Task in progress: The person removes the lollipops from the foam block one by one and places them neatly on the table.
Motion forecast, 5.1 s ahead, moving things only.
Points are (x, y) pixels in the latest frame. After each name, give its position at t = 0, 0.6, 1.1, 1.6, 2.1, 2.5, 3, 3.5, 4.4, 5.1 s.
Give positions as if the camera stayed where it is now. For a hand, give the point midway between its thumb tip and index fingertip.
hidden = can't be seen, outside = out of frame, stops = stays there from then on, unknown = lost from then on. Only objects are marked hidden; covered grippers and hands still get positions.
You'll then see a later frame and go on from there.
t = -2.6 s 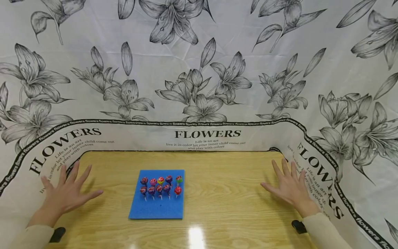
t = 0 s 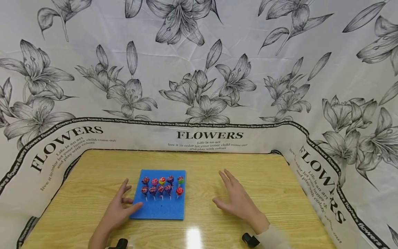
red lollipop: (180, 192) (180, 192) (180, 192) (180, 192) (180, 192) (178, 191) (179, 193) (180, 194) (182, 190) (196, 186)
right hand: (222, 184) (205, 192) (197, 194) (193, 194) (188, 197) (185, 193) (184, 193) (186, 192) (189, 190) (202, 185)

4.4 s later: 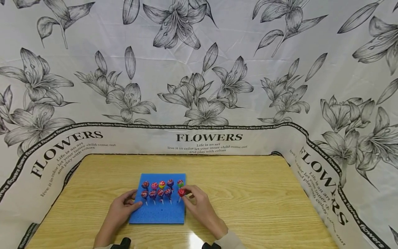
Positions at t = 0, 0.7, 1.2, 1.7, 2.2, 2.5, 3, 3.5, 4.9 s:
red lollipop: (182, 193) (196, 189) (206, 189) (214, 189) stops
right hand: (188, 193) (202, 188) (211, 188) (218, 187) (220, 185) (219, 185) (220, 186) (219, 186) (224, 176)

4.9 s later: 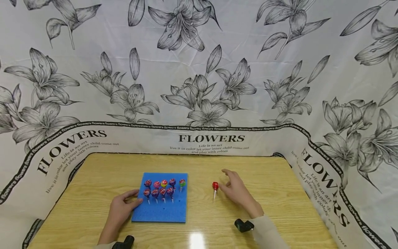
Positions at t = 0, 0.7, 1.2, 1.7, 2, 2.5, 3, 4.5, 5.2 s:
green lollipop: (183, 183) (183, 183) (183, 183) (183, 183) (183, 183) (183, 184) (183, 184) (184, 181) (192, 177)
right hand: (226, 176) (210, 173) (199, 175) (193, 179) (192, 179) (190, 181) (189, 181) (189, 179) (197, 176)

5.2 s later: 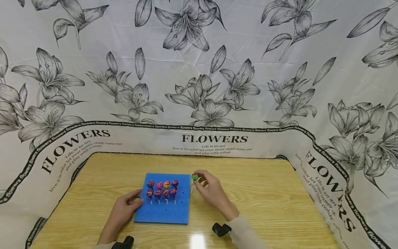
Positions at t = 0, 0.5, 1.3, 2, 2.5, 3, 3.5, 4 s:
green lollipop: (195, 178) (215, 174) (226, 183) (225, 186) (223, 185) stops
right hand: (200, 177) (220, 173) (230, 183) (230, 186) (228, 184) (229, 181) (223, 181) (220, 183)

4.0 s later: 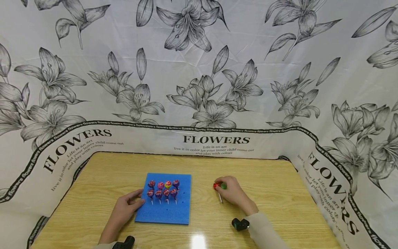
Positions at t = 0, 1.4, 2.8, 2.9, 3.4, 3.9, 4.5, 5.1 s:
right hand: (221, 184) (217, 185) (227, 187) (226, 187) (225, 185) (224, 176) (201, 175) (184, 191)

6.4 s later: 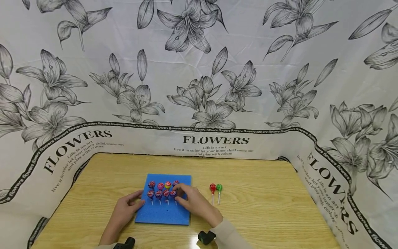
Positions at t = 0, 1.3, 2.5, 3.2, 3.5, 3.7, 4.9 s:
purple lollipop: (174, 194) (192, 176) (239, 183) (232, 189) (228, 189) stops
right hand: (180, 194) (197, 175) (244, 182) (237, 187) (234, 187) stops

